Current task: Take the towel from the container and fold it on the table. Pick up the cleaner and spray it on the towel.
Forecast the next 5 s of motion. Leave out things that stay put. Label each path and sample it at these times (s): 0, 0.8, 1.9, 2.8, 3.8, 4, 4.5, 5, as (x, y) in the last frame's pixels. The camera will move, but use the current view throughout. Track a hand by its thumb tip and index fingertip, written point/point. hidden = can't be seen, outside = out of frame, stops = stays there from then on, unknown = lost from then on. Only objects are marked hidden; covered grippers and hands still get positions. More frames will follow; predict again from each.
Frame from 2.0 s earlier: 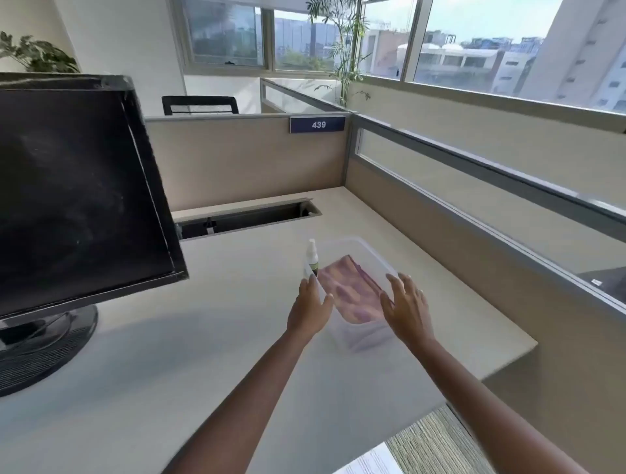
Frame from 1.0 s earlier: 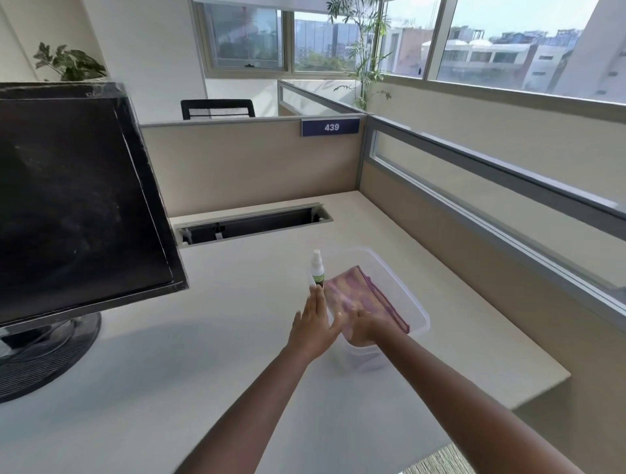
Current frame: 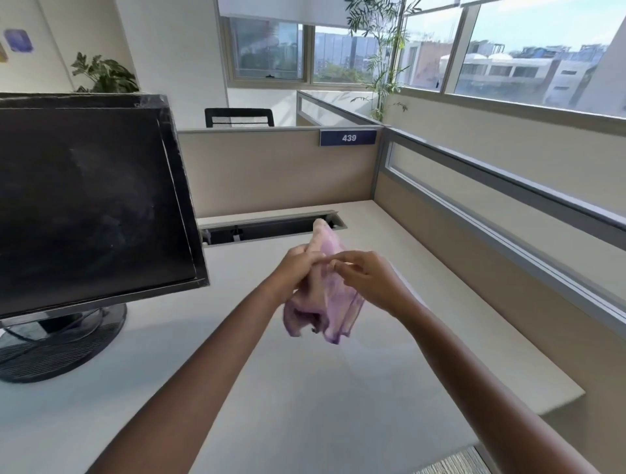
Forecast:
pink and purple patterned towel: (324, 288) (266, 296) (250, 311) (255, 318) (260, 328) (267, 328) (265, 328) (249, 333)
small white spray bottle with green label: (332, 274) (332, 274) (332, 274) (332, 274) (332, 274) (333, 275) (337, 277) (308, 260)
left hand: (326, 255)/(330, 257) (240, 283)/(238, 264) (241, 253)/(254, 248) (202, 299)/(205, 297) (246, 341)/(234, 318) (245, 339)/(234, 317) (251, 321)/(246, 304) (308, 289)/(297, 261)
right hand: (332, 261)/(322, 257) (252, 253)/(261, 259) (256, 256)/(252, 243) (273, 307)/(278, 302) (276, 319)/(272, 303) (313, 268)/(306, 258) (344, 266)/(339, 262) (322, 234)/(314, 229)

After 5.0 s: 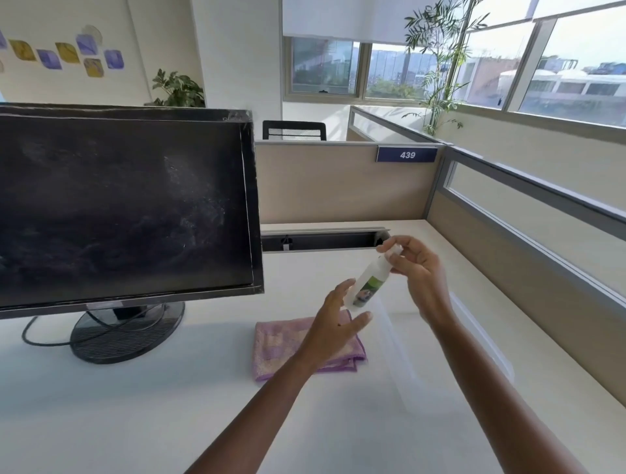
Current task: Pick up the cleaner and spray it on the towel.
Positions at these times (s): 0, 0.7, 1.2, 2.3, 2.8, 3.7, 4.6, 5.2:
small white spray bottle with green label: (372, 281) (307, 327) (294, 322) (289, 345) (303, 350) (299, 353) (302, 351) (349, 336)
left hand: (368, 311)/(357, 280) (318, 341)/(317, 336) (293, 318)/(310, 336) (254, 346)/(259, 337) (271, 334)/(272, 335) (286, 309)/(292, 317) (255, 337)/(259, 340) (256, 339)/(260, 336)
right hand: (390, 256)/(382, 250) (325, 286)/(314, 285) (288, 306)/(310, 275) (290, 354)/(282, 319) (289, 345)/(294, 315) (285, 342)/(280, 331) (296, 351)/(291, 327) (349, 338)/(347, 315)

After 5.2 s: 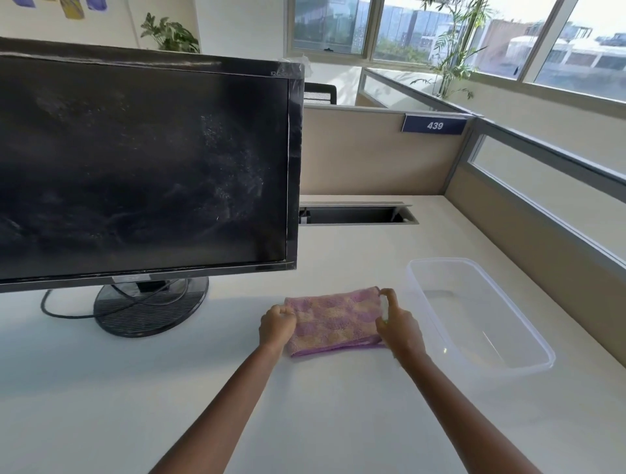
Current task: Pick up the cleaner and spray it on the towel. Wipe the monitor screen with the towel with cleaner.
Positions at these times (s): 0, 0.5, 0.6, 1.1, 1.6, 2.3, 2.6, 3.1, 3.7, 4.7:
pink and purple patterned towel: (334, 321) (335, 321) (334, 322) (342, 319) (335, 314) (304, 334) (224, 357) (37, 389) outside outside
small white spray bottle with green label: (385, 315) (381, 328) (380, 330) (401, 300) (397, 301) (397, 306) (397, 306) (397, 306) (397, 306) hidden
left hand: (288, 316)/(290, 312) (299, 315)/(288, 316) (300, 316)/(286, 317) (305, 310)/(301, 317) (302, 284)/(295, 282) (290, 278)/(296, 278) (229, 297)/(241, 296) (68, 274)/(76, 247) (11, 162)/outside outside
right hand: (385, 317)/(381, 293) (381, 332)/(374, 306) (379, 331)/(371, 309) (383, 296)/(395, 294) (378, 295)/(393, 289) (389, 350)/(397, 335) (267, 308)/(269, 293) (100, 281)/(111, 276) outside/(31, 144) outside

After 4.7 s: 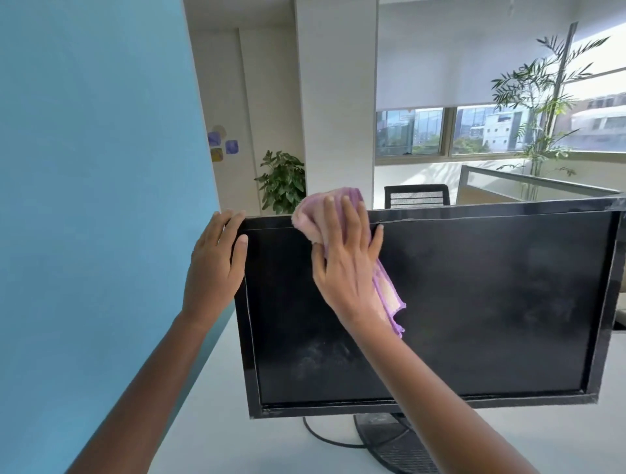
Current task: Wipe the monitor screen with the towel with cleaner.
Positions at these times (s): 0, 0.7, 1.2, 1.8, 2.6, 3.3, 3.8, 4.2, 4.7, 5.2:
pink and purple patterned towel: (347, 256) (307, 267) (315, 338) (302, 323) (315, 311) (332, 357) (327, 265) (325, 348) (346, 274) (372, 278)
left hand: (244, 235)/(242, 215) (212, 229)/(239, 212) (223, 232)/(241, 213) (221, 236)/(232, 213) (213, 296)/(237, 280) (214, 294)/(232, 278) (230, 274)/(230, 260) (230, 279)/(229, 260) (268, 238)/(263, 209) (261, 231)/(263, 213)
right hand: (320, 238)/(330, 198) (278, 250)/(282, 216) (294, 331)/(265, 314) (270, 327)/(250, 302) (294, 308)/(272, 289) (318, 359)/(289, 352) (303, 262)/(293, 232) (302, 362)/(276, 345) (323, 265)/(295, 243) (361, 255)/(334, 241)

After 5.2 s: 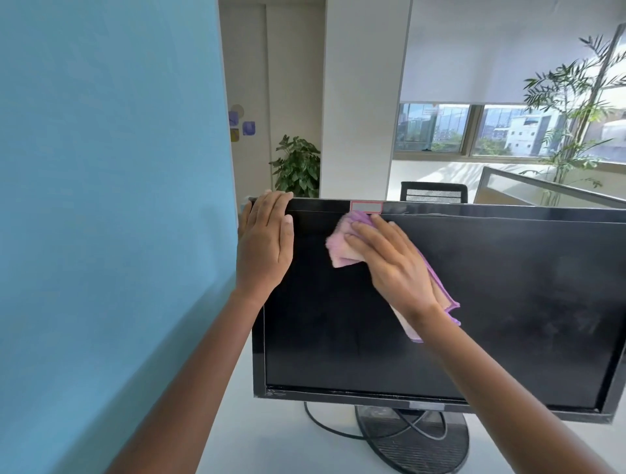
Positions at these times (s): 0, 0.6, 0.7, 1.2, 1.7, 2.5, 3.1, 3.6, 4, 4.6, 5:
pink and purple patterned towel: (391, 273) (377, 283) (343, 281) (391, 277) (452, 291) (443, 285) (368, 380) (424, 283) (380, 322) (443, 296) (436, 311)
left hand: (284, 213)/(285, 195) (287, 219)/(284, 199) (286, 218)/(283, 199) (285, 216)/(284, 195) (295, 221)/(285, 198) (321, 228)/(311, 191) (319, 228)/(304, 194) (318, 224)/(307, 194) (319, 218)/(307, 197) (346, 211)/(334, 194) (379, 216)/(364, 195)
right hand: (382, 248)/(356, 231) (353, 250)/(393, 222) (315, 248)/(345, 214) (398, 267)/(367, 230) (451, 252)/(495, 236) (434, 263)/(427, 228) (342, 371)/(321, 351) (414, 257)/(395, 235) (356, 314)/(336, 292) (432, 282)/(406, 257) (411, 305)/(392, 278)

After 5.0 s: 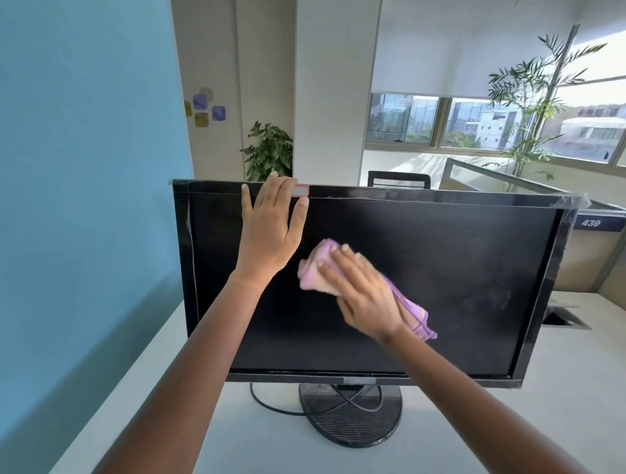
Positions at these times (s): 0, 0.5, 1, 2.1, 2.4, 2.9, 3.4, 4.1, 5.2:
pink and purple patterned towel: (364, 290) (366, 349) (384, 283) (368, 301) (358, 368) (374, 326) (352, 325) (394, 269) (489, 266)
left hand: (301, 198)/(293, 178) (307, 199)/(295, 179) (319, 195)/(318, 178) (321, 193)/(317, 179) (323, 198)/(320, 181) (389, 260)/(389, 236) (369, 232)/(374, 231) (365, 193)/(358, 180) (393, 182)/(389, 187)
right hand: (342, 286)/(324, 260) (349, 342)/(322, 334) (346, 279)/(337, 249) (346, 289)/(327, 276) (333, 361)/(311, 350) (371, 276)/(398, 235) (392, 260)/(385, 238) (367, 245)/(384, 214) (476, 237)/(521, 217)

